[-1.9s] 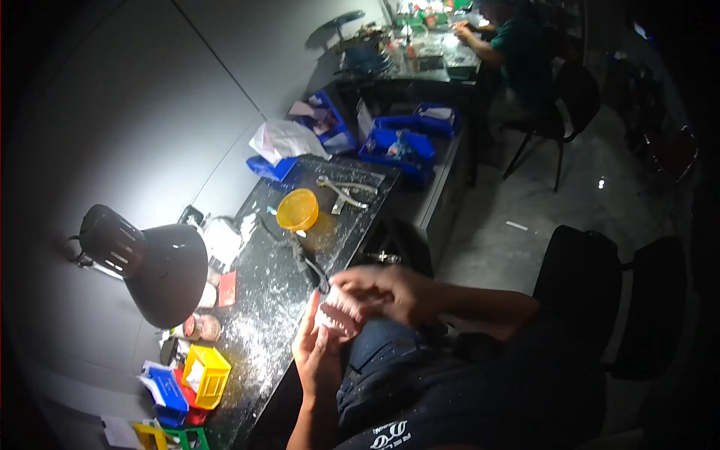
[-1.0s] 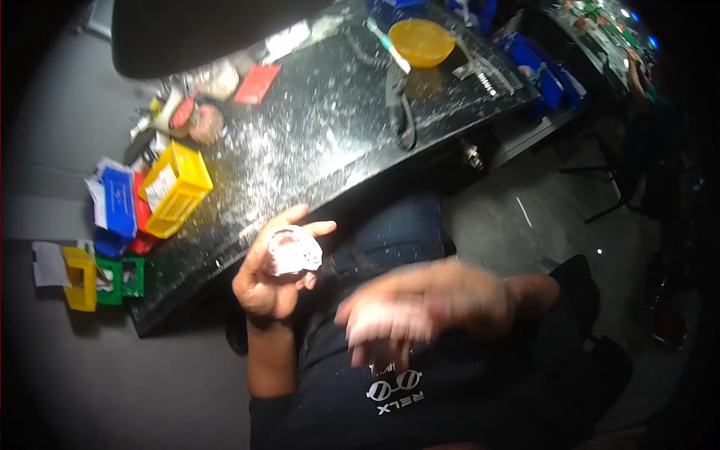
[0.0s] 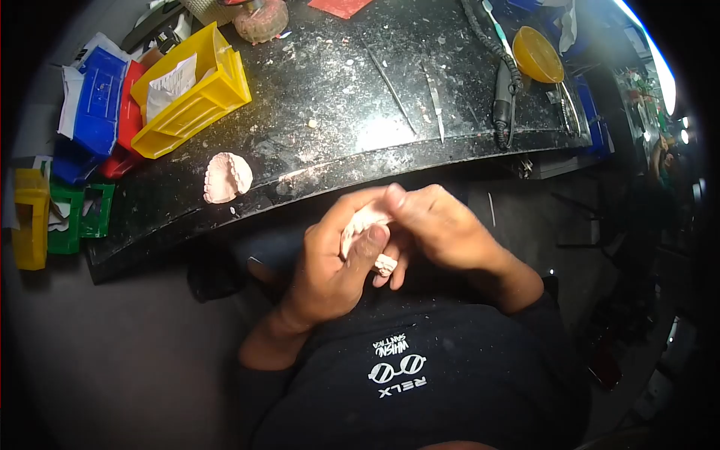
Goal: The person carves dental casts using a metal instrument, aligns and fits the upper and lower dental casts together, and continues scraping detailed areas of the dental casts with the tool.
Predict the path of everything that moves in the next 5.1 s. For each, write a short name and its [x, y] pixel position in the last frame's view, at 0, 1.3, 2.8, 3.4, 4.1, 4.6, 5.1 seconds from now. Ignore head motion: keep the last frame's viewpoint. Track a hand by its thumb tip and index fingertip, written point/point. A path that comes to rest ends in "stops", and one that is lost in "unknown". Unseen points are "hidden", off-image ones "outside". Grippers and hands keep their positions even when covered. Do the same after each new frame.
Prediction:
pink U-shaped lower dental cast: [367, 231] [307, 246] [282, 252] [324, 252] [346, 273] [337, 276] [327, 260]
flat-handled metal scalpel: [434, 101] [444, 107] [406, 304] [431, 247] [367, 193] [362, 202] [374, 221]
left hand: [381, 226]/[385, 196] [304, 242]/[323, 200] [300, 238]/[335, 243] [277, 208]/[357, 201] [309, 235]/[324, 185] [304, 252]/[322, 194] [343, 302]/[327, 205]
right hand: [389, 188]/[364, 239] [477, 123]/[477, 122] [394, 298]/[398, 284] [418, 245]/[419, 220] [389, 193]/[375, 180] [384, 203]/[374, 192] [382, 234]/[385, 215]

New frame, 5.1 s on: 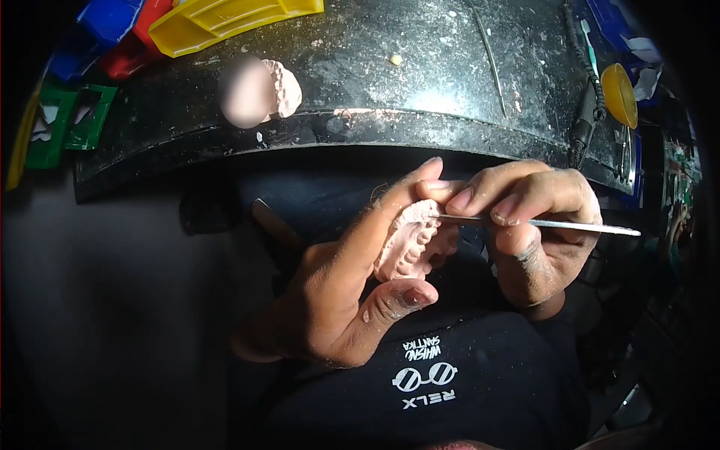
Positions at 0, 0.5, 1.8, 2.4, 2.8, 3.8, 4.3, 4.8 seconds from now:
pink U-shaped lower dental cast: [409, 243] [410, 245] [427, 254] [426, 251] [425, 242] [412, 241] [399, 241] [401, 230]
flat-handled metal scalpel: [538, 224] [538, 235] [562, 248] [553, 229] [543, 248] [559, 218] [572, 242] [562, 298]
left hand: [441, 318]/[409, 164] [420, 292]/[428, 182] [405, 248]/[446, 222] [382, 199]/[451, 215] [412, 238]/[440, 179] [370, 194]/[432, 208] [343, 234]/[416, 191] [348, 207]/[416, 188]
right hand: [519, 239]/[511, 210] [492, 256]/[495, 229] [521, 260]/[525, 222] [519, 222]/[509, 202] [490, 256]/[496, 216] [503, 173]/[512, 164] [534, 223]/[537, 192] [497, 295]/[510, 256]

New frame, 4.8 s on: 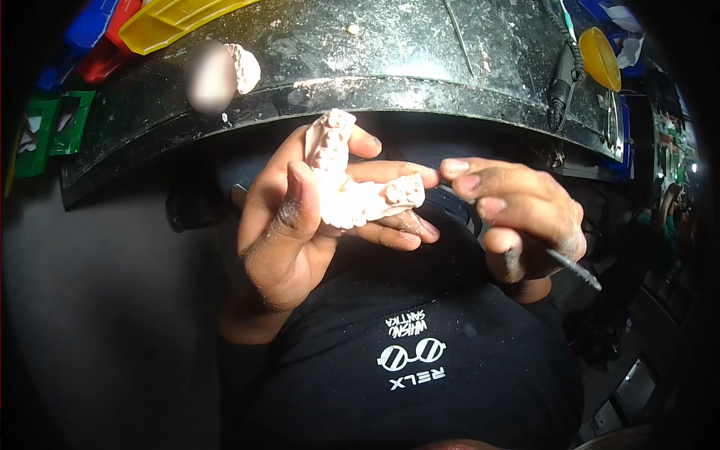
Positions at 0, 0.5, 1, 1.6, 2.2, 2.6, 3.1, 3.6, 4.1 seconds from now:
pink U-shaped lower dental cast: [351, 182] [345, 182] [342, 184] [346, 179] [349, 196] [347, 206] [350, 202] [362, 191] [332, 213]
flat-handled metal scalpel: [546, 250] [519, 271] [510, 281] [511, 276] [538, 261] [526, 236] [515, 204] [515, 191] [560, 176]
left hand: [282, 155]/[371, 144] [268, 159]/[360, 135] [278, 175]/[357, 142] [267, 136]/[356, 139] [287, 199]/[371, 154] [296, 227]/[368, 157] [300, 237]/[362, 160] [338, 233]/[376, 142] [265, 269]/[344, 122]
right hand: [469, 250]/[480, 206] [445, 265]/[454, 215] [427, 232]/[446, 204] [427, 234]/[445, 203] [456, 258]/[467, 214] [454, 250]/[463, 212] [471, 197]/[458, 190] [487, 181]/[460, 180] [583, 191]/[544, 156]

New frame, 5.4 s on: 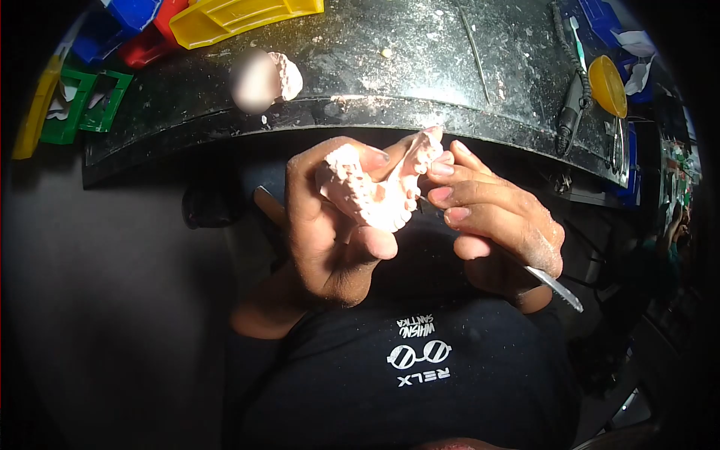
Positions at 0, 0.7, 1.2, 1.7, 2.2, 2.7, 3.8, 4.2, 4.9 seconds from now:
pink upper dental cast: [267, 80] [267, 80] [267, 80] [267, 80] [267, 80] [267, 80] [267, 80] [278, 88] [360, 130]
pink U-shaped lower dental cast: [380, 189] [377, 167] [386, 183] [385, 179] [386, 178] [382, 171] [378, 60] stops
flat-handled metal scalpel: [523, 264] [524, 216] [512, 216] [510, 209] [509, 204] [503, 192] [571, 157] [559, 139] [560, 171]
left hand: [398, 253]/[360, 140] [416, 228]/[355, 125] [426, 251]/[370, 167] [429, 242]/[369, 159] [432, 241]/[372, 155] [426, 226]/[368, 148] [320, 73]/[258, 43] [315, 114]/[234, 72] [377, 170]/[305, 110]
right hand: [444, 255]/[448, 207] [471, 208]/[459, 181] [458, 205]/[454, 182] [454, 191]/[449, 181] [457, 183]/[452, 176] [449, 178]/[441, 171] [566, 146]/[544, 126] [543, 125]/[522, 112] [547, 157]/[529, 146]

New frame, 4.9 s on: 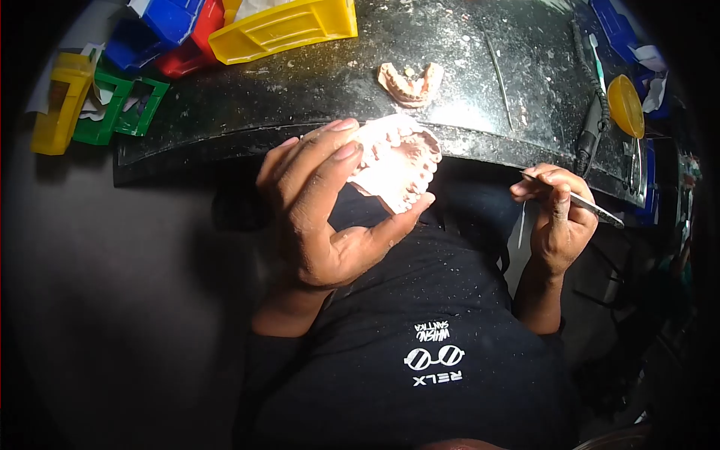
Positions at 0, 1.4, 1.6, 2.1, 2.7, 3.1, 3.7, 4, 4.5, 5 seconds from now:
pink upper dental cast: [394, 161] [414, 179] [412, 184] [409, 190] [430, 205] [430, 201] [434, 201] [436, 200] [432, 191] [422, 211]
flat-handled metal scalpel: [574, 198] [527, 272] [526, 256] [526, 244] [520, 232] [511, 213] [512, 203] [514, 204] [534, 208] [545, 264]
left hand: [407, 195]/[349, 147] [436, 231]/[378, 144] [443, 241]/[376, 153] [438, 275]/[358, 144] [403, 297]/[418, 137] [409, 284]/[418, 136] unknown
right hand: [562, 184]/[546, 174] [472, 267]/[475, 228] [469, 253]/[471, 221] [486, 250]/[482, 217] [496, 250]/[480, 234] [485, 227]/[469, 223] [489, 211]/[467, 214] [488, 213]/[468, 214] [506, 208]/[487, 204] [513, 282]/[502, 246]

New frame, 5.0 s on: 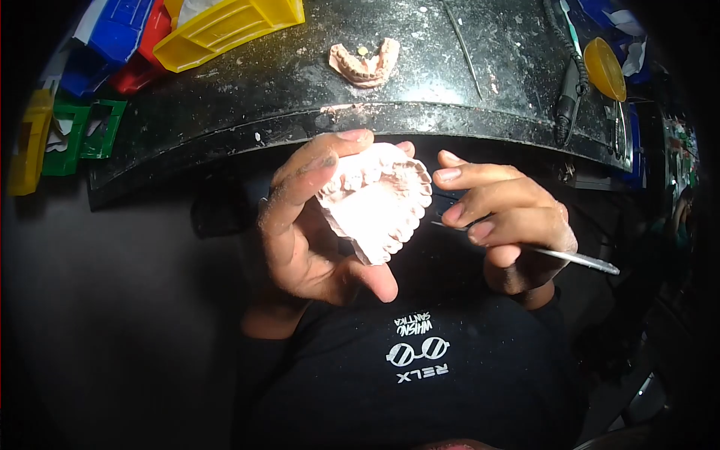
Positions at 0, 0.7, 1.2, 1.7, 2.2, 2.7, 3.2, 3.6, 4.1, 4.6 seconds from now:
pink upper dental cast: [375, 200] [374, 198] [373, 186] [376, 187] [375, 185] [378, 179] [400, 177] [387, 176] [387, 180] [377, 183]
flat-handled metal scalpel: [529, 247] [520, 264] [506, 263] [509, 222] [504, 202] [507, 189] [507, 188] [514, 189] [534, 200] [521, 185]
left hand: [390, 322]/[321, 153] [397, 301]/[326, 159] [387, 294]/[330, 131] [411, 274]/[341, 156] [410, 282]/[335, 161] [414, 264]/[336, 158] [423, 242]/[323, 135] [402, 231]/[323, 129] [425, 266]/[339, 159] [416, 277]/[330, 154]
right hand: [492, 271]/[476, 229] [462, 274]/[453, 230] [439, 261]/[440, 216] [445, 208]/[443, 193] [452, 190]/[442, 183] [460, 182]/[446, 172] [473, 193]/[463, 181] [480, 197]/[468, 185] [482, 191]/[468, 185] [470, 173]/[456, 167]

